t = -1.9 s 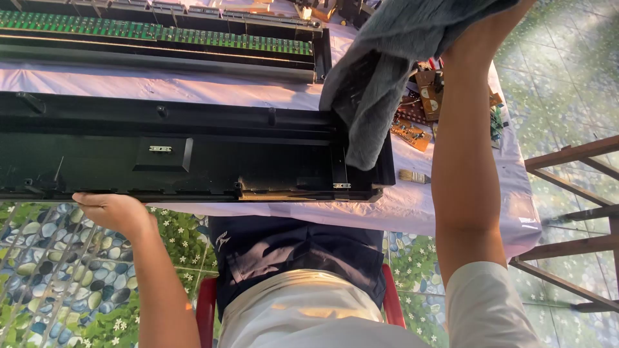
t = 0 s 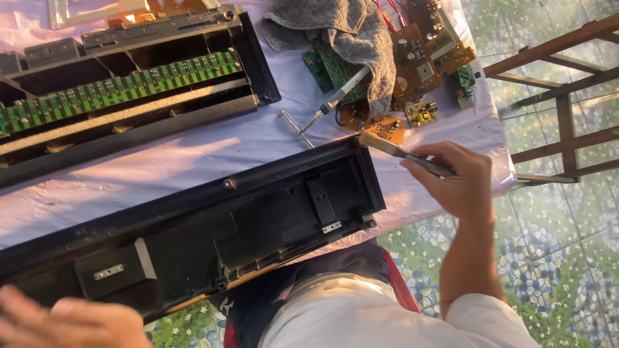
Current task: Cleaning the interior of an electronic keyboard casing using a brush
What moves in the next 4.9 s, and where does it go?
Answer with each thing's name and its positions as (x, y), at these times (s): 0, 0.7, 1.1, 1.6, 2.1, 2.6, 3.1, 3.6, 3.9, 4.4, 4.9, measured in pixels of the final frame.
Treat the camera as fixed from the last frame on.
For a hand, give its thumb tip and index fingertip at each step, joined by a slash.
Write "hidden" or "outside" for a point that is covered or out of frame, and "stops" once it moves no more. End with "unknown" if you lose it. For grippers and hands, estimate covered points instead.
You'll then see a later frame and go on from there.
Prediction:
small paintbrush: (404, 155) (336, 175) (296, 158) (289, 176) (267, 206) (267, 204) (280, 173) (288, 187) (306, 182) (325, 177) (369, 164)
long black plastic keyboard casing panel: (160, 249) (149, 252) (140, 250) (140, 246) (140, 255) (141, 257) (156, 240) (159, 242) (160, 242) (164, 238) (166, 239)
left hand: (55, 309)/(6, 289) (65, 272)/(82, 260) (59, 268)/(71, 257) (63, 266)/(69, 253) (67, 276)/(76, 264) (73, 272)/(86, 264) (111, 252)/(122, 247) (109, 254)/(124, 249) (108, 254)/(125, 249) (112, 251)/(125, 247) (115, 251)/(128, 247)
right hand: (404, 162)/(416, 154) (334, 181)/(339, 183) (301, 175)/(305, 169) (300, 179)/(289, 187) (283, 199)/(268, 214) (281, 199)/(268, 190) (279, 177)/(280, 175) (284, 185)/(284, 185) (304, 176)/(304, 178) (321, 177)/(325, 180) (356, 155)/(356, 157)

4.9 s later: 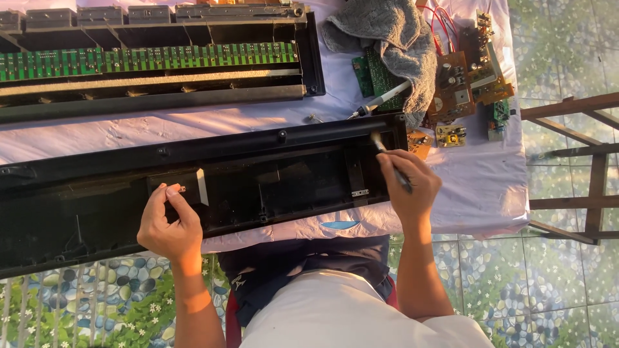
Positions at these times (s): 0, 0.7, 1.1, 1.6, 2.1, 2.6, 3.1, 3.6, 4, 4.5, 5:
small paintbrush: (391, 161) (392, 168) (405, 171) (412, 178) (401, 182) (395, 177) (397, 168) (373, 166) (352, 164) stops
right hand: (381, 154)/(381, 156) (384, 158)/(384, 168) (399, 154)/(399, 169) (413, 156)/(405, 177) (398, 158)/(390, 183) (384, 155)/(385, 179) (395, 145)/(392, 169) (369, 153)/(370, 176) (342, 151)/(348, 168) (343, 142)/(349, 160) (342, 154)/(348, 155)

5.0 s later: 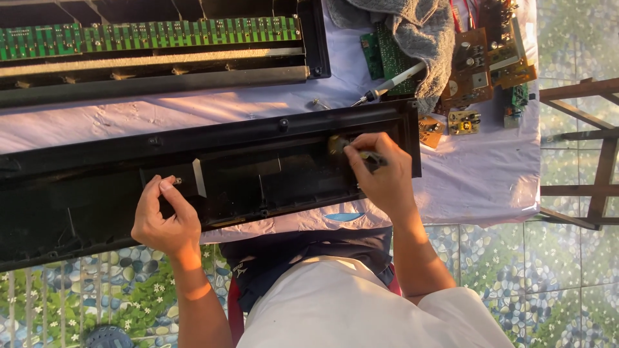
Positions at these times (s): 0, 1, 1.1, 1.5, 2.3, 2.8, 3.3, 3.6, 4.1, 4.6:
small paintbrush: (356, 154) (340, 153) (333, 153) (326, 158) (341, 157) (344, 172) (368, 167) (373, 163) (356, 177) (332, 161)
right hand: (348, 147)/(355, 148) (332, 151)/(330, 151) (327, 152)/(327, 152) (321, 159)/(316, 159) (334, 156)/(333, 158) (336, 170)/(338, 171) (364, 153)/(366, 161) (370, 152)/(371, 160) (350, 175)/(351, 173) (321, 158)/(322, 163)

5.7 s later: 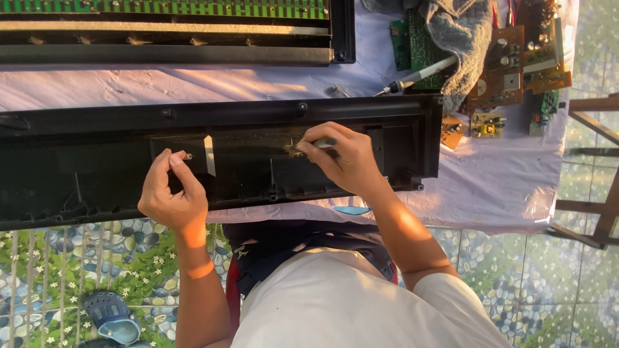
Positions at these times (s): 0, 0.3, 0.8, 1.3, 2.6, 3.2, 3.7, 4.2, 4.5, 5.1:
small paintbrush: (311, 146) (307, 145) (296, 149) (299, 159) (325, 142) (296, 138) (284, 145) (280, 140) (275, 143) (260, 144)
right hand: (305, 144)/(302, 144) (298, 145)/(294, 145) (284, 153)/(284, 146) (293, 161)/(294, 156) (318, 137)/(315, 142) (290, 137)/(287, 135) (284, 143)/(281, 139) (272, 140)/(269, 136) (263, 138)/(260, 136) (255, 143)/(253, 138)

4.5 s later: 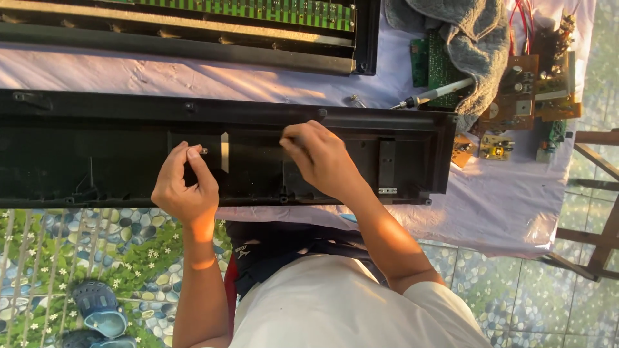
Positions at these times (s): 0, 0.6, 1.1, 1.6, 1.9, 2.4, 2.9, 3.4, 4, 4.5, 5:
small paintbrush: (296, 145) (281, 145) (308, 144) (322, 147) (333, 149) (306, 155) (296, 155) (280, 147) (265, 159) (252, 174) (244, 165)
left hand: (189, 149)/(199, 150) (188, 148)/(199, 149) (189, 151)/(199, 153) (188, 149)/(199, 151) (187, 153)/(199, 153) (191, 150)/(201, 151) (188, 152)/(200, 152) (187, 150)/(197, 151) (187, 150)/(196, 152) (187, 149)/(197, 151) (173, 157)/(192, 152)
right hand: (284, 139)/(282, 137) (276, 143)/(274, 138) (301, 143)/(300, 139) (316, 149)/(319, 145) (320, 147)/(320, 148) (294, 156)/(294, 151) (282, 156)/(290, 154) (263, 147)/(271, 145) (250, 159)/(254, 151) (239, 184)/(242, 180) (227, 171)/(230, 165)

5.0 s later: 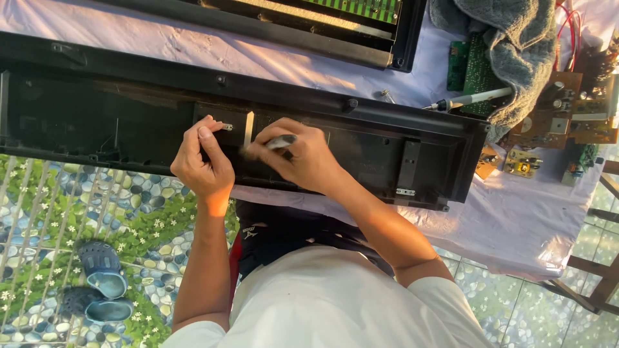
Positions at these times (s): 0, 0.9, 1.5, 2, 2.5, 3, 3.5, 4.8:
small paintbrush: (269, 146) (265, 110) (280, 115) (286, 128) (307, 123) (313, 111) (311, 110) (279, 127)
right hand: (252, 149)/(256, 144) (250, 115)/(250, 109) (269, 120)/(265, 115) (280, 135)/(276, 127) (298, 133)/(296, 123) (309, 120)/(317, 113) (300, 118)/(310, 114) (262, 134)/(269, 130)

